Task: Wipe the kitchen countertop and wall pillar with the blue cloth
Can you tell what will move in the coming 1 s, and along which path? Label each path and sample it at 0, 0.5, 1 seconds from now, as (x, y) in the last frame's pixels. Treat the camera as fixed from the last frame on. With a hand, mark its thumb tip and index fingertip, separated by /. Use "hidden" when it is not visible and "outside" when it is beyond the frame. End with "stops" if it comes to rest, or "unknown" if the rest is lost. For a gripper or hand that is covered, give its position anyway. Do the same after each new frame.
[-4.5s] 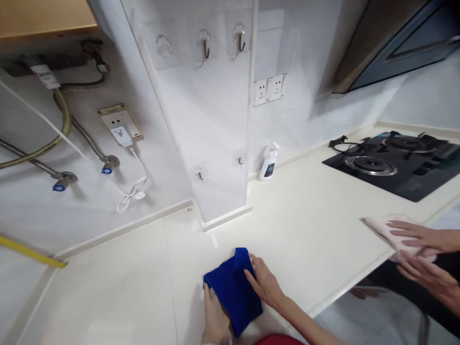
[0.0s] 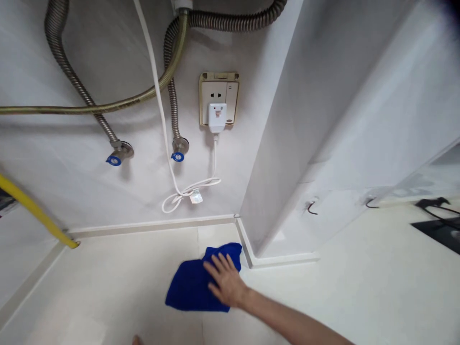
blue cloth: (204, 281) (213, 240) (219, 244)
right hand: (213, 275)/(208, 256) (213, 253)/(214, 233) (224, 259)/(227, 239)

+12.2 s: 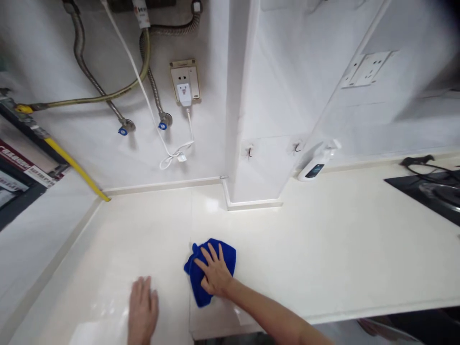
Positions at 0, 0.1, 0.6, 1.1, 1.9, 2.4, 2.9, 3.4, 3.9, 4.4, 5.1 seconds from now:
blue cloth: (210, 270) (215, 281) (259, 296) (157, 332) (181, 315) (161, 327) (159, 315) (158, 319) (158, 321) (160, 320) (160, 307)
left hand: (154, 294)/(150, 278) (133, 301)/(126, 287) (119, 314)/(105, 309) (121, 317)/(107, 311) (197, 311)/(189, 290) outside/(142, 329) (135, 315)/(130, 310) (110, 314)/(115, 302) outside/(162, 333) outside (165, 303)/(152, 282)
right hand: (203, 279)/(196, 257) (211, 290)/(201, 270) (256, 304)/(238, 285) outside/(135, 341) (215, 292)/(199, 287) (180, 302)/(158, 299) (190, 313)/(171, 314) (191, 304)/(178, 308) (191, 304)/(177, 296) (202, 307)/(191, 310) (152, 287)/(150, 288)

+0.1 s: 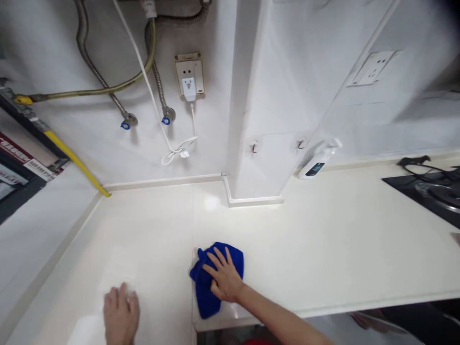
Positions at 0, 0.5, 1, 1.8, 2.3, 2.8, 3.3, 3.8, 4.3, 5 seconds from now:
blue cloth: (216, 276) (259, 290) (160, 325) (184, 309) (163, 320) (161, 309) (161, 312) (160, 315) (162, 313) (164, 301)
left hand: (135, 295)/(128, 282) (122, 308)/(107, 303) (123, 311)/(109, 306) (199, 305)/(191, 284) (160, 340)/(144, 322) (138, 309)/(132, 304) (113, 308)/(117, 296) outside/(165, 326) outside (169, 297)/(155, 276)
right hand: (213, 285)/(203, 265) (256, 299)/(240, 280) outside/(138, 334) (216, 286)/(201, 282) (182, 296)/(160, 293) (192, 307)/(173, 308) (193, 299)/(180, 302) (193, 299)/(179, 291) (204, 301)/(193, 304) (156, 281)/(153, 282)

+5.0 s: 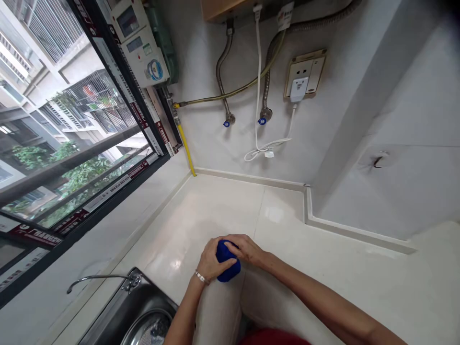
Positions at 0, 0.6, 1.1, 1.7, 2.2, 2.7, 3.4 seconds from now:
blue cloth: (227, 261) (221, 256) (208, 221) (213, 249) (193, 230) (189, 205) (251, 200)
left hand: (232, 260)/(223, 241) (207, 234)/(207, 239) (188, 231)/(188, 226) (219, 245)/(212, 234) (203, 222)/(196, 217) (199, 195)/(190, 195) (263, 202)/(258, 192)
right hand: (226, 243)/(222, 244) (239, 255)/(236, 255) (232, 235)/(221, 233) (293, 274)/(284, 259) (297, 273)/(286, 256) (297, 271)/(285, 253) (298, 268)/(286, 251)

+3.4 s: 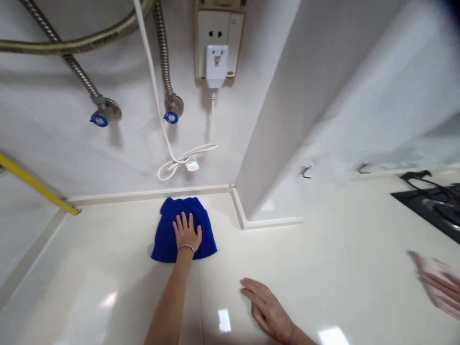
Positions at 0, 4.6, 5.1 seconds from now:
blue cloth: (184, 230) (205, 255) (84, 315)
left hand: (199, 226)/(191, 214) (217, 252)/(212, 234) (103, 294)/(92, 283)

